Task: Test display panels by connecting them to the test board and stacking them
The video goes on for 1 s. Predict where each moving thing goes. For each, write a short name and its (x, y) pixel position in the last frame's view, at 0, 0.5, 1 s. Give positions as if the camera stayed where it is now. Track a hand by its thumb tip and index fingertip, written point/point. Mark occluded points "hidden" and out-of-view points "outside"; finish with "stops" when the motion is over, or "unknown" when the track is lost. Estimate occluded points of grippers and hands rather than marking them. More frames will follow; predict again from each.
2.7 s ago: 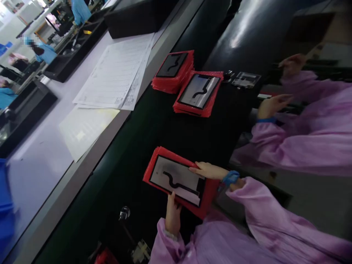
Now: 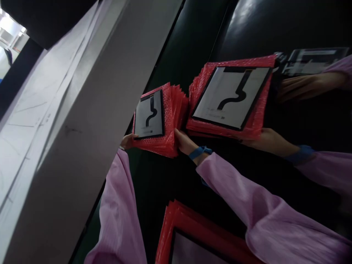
stack of display panels in red sleeves: (157, 119) (155, 125) (150, 161)
left hand: (138, 129)/(142, 133) (141, 124)/(144, 127) (128, 169)/(133, 166)
right hand: (170, 126)/(167, 125) (163, 130)/(170, 126) (154, 176)/(166, 142)

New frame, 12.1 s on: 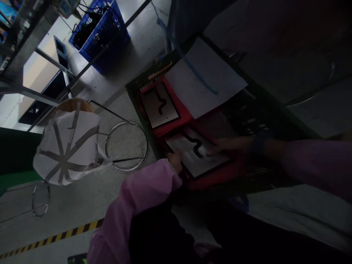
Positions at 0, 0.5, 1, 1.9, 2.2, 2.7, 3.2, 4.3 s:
small stack of display panels in red sleeves: (197, 153) (187, 157) (176, 161) (176, 161) hidden hidden hidden hidden

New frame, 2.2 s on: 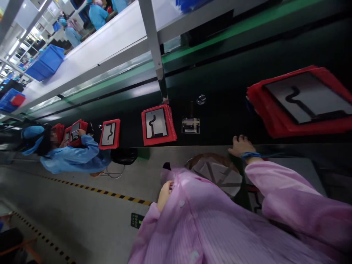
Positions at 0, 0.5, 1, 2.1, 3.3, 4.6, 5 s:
display panel on red bubble sleeve: (308, 98) (308, 98) (308, 98) (235, 117) (232, 112) stops
blue pen: hidden hidden hidden hidden (274, 109) (257, 121) (270, 117)
blue pen cap: hidden hidden hidden hidden (255, 118) (224, 125) (224, 125)
left hand: (176, 184)/(176, 182) (200, 148)/(205, 146) (220, 131)/(224, 127) (233, 122)/(218, 120) (230, 129)/(226, 123) (225, 124)/(225, 126) (224, 124)/(223, 126)
right hand: (226, 146)/(231, 139) (226, 138)/(231, 135) (278, 128)/(277, 121) (280, 122)/(275, 116) (255, 114)/(258, 113) (238, 119)/(247, 125) (250, 115)/(253, 119)

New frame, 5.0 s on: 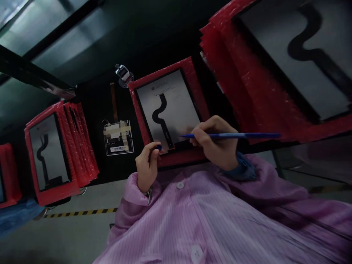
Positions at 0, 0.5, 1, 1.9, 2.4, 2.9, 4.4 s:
blue pen: (231, 136) hidden hidden (259, 176) (206, 79) (206, 88) (206, 88)
blue pen cap: (158, 147) (152, 145) (153, 140) (205, 184) hidden hidden hidden
test board's orange ribbon cable: (114, 102) (114, 102) (114, 102) (114, 102) (114, 102) (114, 102) (96, 109)
left hand: (156, 149)/(159, 145) (151, 145)/(150, 143) (155, 139)/(148, 139) (199, 183)/(201, 165) unknown
right hand: (194, 131)/(200, 138) outside unknown

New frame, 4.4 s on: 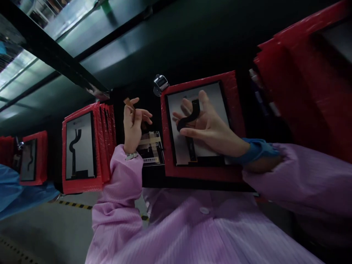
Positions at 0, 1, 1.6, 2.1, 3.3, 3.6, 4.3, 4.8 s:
display panel on red bubble sleeve: (200, 125) (200, 125) (200, 125) (200, 125) (200, 125) (200, 125) (197, 127) (226, 141)
test board's orange ribbon cable: (131, 110) (169, 131) (170, 133) (171, 133) (159, 121) (156, 127) (156, 127) hidden
left hand: (141, 108)/(141, 102) (171, 132)/(169, 139) (172, 133)/(169, 141) (174, 134)/(170, 140) (166, 137)/(162, 126) (159, 163)/(158, 151) (179, 166)/(178, 149) (165, 157)/(168, 136)
right hand: (181, 128)/(194, 90) (177, 134)/(176, 138) (177, 135)/(177, 139) (177, 137)/(176, 138) (184, 140)/(179, 122) (225, 167)/(246, 132) (224, 159)/(226, 141) (230, 208)/(201, 168)

